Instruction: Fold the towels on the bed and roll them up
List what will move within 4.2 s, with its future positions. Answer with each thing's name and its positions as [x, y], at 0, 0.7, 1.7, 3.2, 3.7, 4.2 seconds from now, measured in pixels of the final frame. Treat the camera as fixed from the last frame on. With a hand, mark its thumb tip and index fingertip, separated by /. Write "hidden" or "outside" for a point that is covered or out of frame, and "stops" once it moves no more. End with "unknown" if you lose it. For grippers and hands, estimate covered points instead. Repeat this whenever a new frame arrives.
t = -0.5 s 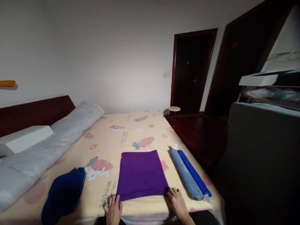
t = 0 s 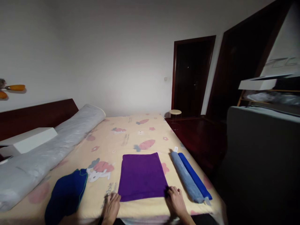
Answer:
left hand: [117, 202]/[121, 200] [115, 207]/[118, 204] [138, 198]/[140, 194] [134, 198]/[138, 191] [124, 200]/[128, 190] [132, 196]/[133, 187]
right hand: [171, 196]/[167, 195] [171, 198]/[170, 196] [155, 199]/[152, 196] [151, 199]/[146, 190] [161, 190]/[161, 183] [152, 192]/[151, 185]

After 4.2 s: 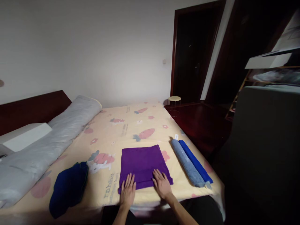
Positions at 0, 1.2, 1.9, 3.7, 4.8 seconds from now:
left hand: [134, 185]/[134, 176] [130, 178]/[132, 172] [127, 190]/[134, 182] [139, 192]/[146, 189] [136, 188]/[142, 184]
right hand: [154, 180]/[152, 173] [159, 174]/[156, 170] [164, 183]/[160, 181] [157, 192]/[154, 186] [153, 187]/[149, 181]

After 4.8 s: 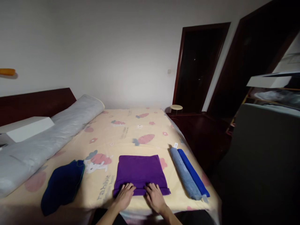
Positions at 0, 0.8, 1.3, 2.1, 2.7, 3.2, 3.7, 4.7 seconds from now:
left hand: [131, 192]/[137, 189] [127, 192]/[129, 182] [138, 193]/[142, 186] [135, 183]/[138, 177] [137, 182]/[140, 179] [112, 181]/[114, 179] [131, 195]/[136, 187] [116, 193]/[123, 189]
right hand: [148, 193]/[144, 187] [151, 184]/[151, 177] [143, 192]/[137, 185] [145, 182]/[143, 176] [141, 190]/[137, 181] [156, 181]/[153, 179] [155, 195]/[149, 187] [163, 191]/[157, 187]

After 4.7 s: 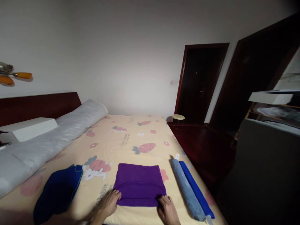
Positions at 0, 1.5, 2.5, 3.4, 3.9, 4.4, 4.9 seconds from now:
left hand: [113, 205]/[120, 201] [136, 215]/[144, 207] [139, 210]/[144, 198] [126, 205]/[134, 198] [132, 210]/[139, 201] [124, 211]/[129, 196] [125, 212]/[136, 200]
right hand: [163, 207]/[157, 202] [145, 210]/[140, 203] [144, 208]/[141, 198] [146, 207]/[142, 199] [152, 213]/[146, 201] [153, 211]/[150, 198] [159, 211]/[153, 199]

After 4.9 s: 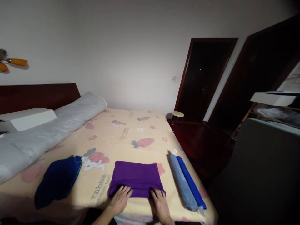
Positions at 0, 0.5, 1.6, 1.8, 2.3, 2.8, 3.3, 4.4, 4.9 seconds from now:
left hand: [122, 200]/[133, 190] [122, 194]/[129, 187] [131, 196]/[138, 192] [131, 198]/[138, 193] [120, 196]/[124, 191] [130, 199]/[138, 191] [122, 197]/[129, 187] stops
right hand: [155, 200]/[149, 190] [153, 196]/[150, 192] [144, 201]/[139, 192] [144, 205]/[137, 191] [151, 198]/[148, 188] [145, 205]/[139, 193] [154, 202]/[148, 188] [153, 202]/[147, 188] [154, 201]/[147, 192]

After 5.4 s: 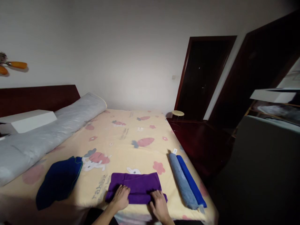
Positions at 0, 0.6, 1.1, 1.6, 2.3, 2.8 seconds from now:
left hand: [125, 199]/[130, 191] [123, 192]/[124, 187] [125, 188]/[129, 181] [119, 186]/[118, 178] [130, 200]/[137, 187] [117, 192]/[122, 183]
right hand: [153, 202]/[149, 195] [156, 198]/[152, 191] [148, 195]/[145, 185] [152, 185]/[153, 179] [150, 198]/[145, 186] [153, 191]/[149, 184]

